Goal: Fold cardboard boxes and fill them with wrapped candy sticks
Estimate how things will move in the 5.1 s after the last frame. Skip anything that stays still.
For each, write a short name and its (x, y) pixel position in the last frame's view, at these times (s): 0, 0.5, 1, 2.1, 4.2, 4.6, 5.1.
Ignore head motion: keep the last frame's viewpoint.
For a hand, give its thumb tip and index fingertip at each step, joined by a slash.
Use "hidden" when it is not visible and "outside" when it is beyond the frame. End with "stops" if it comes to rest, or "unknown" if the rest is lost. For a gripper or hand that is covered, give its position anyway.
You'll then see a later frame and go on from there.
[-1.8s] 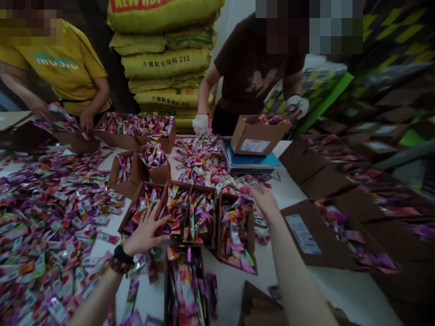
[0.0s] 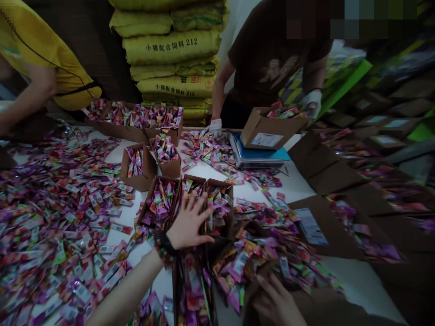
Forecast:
cardboard box of candy sticks: (194, 290) (194, 290) (194, 290) (194, 290) (236, 271) (233, 197) (229, 193)
cardboard box of candy sticks: (192, 203) (177, 193) (181, 180) (183, 188) (200, 188) stops
cardboard box of candy sticks: (219, 209) (207, 192) (206, 168) (201, 154) stops
cardboard box of candy sticks: (242, 268) (226, 249) (230, 188) (219, 155) (265, 130) stops
left hand: (213, 240)/(213, 207) (201, 212)/(203, 195) (191, 165)/(188, 150) (156, 218)/(152, 199) (204, 212)/(211, 204) (201, 212)/(213, 205) (226, 223)/(228, 199)
right hand: (255, 278)/(258, 271) (242, 266)/(238, 235) (239, 189)/(236, 183) (211, 179)/(213, 163) (259, 298)/(255, 270) (255, 215)/(249, 200) unknown

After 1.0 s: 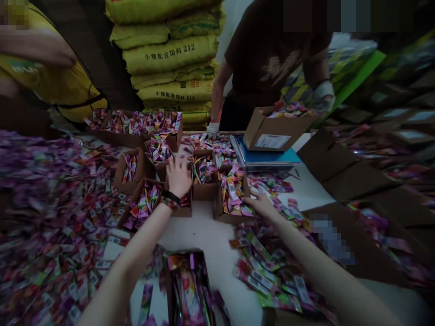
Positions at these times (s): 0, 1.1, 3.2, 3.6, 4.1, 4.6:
cardboard box of candy sticks: (190, 290) (190, 290) (241, 293) (235, 206) (232, 201) (232, 201)
cardboard box of candy sticks: (179, 188) (181, 197) (200, 196) (200, 196) (199, 194) (204, 198)
cardboard box of candy sticks: (205, 175) (198, 160) stops
cardboard box of candy sticks: (233, 196) (220, 159) (268, 131) stops
left hand: (188, 172)/(185, 156) (151, 231)/(148, 210) (203, 225)/(212, 215) (200, 224)/(214, 215) (228, 237)/(229, 209) (230, 232)/(235, 217)
right hand: (241, 197)/(239, 190) (211, 187)/(213, 169) outside/(265, 295) (261, 228)/(253, 210) unknown

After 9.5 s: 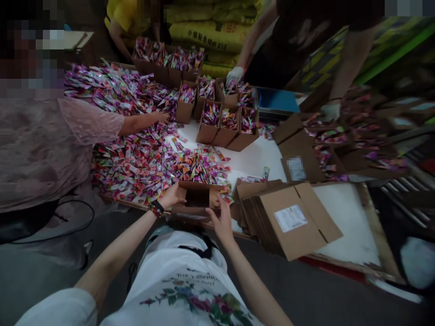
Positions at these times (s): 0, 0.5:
right hand: (207, 208)/(216, 195) (205, 208)/(204, 201)

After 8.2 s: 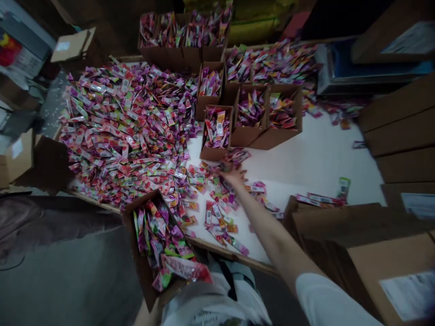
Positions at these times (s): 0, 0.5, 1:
handful of wrapped candy sticks: (228, 168) (172, 197) (196, 191)
right hand: (217, 172)/(232, 166) (175, 194)/(174, 184) (199, 206)/(194, 180)

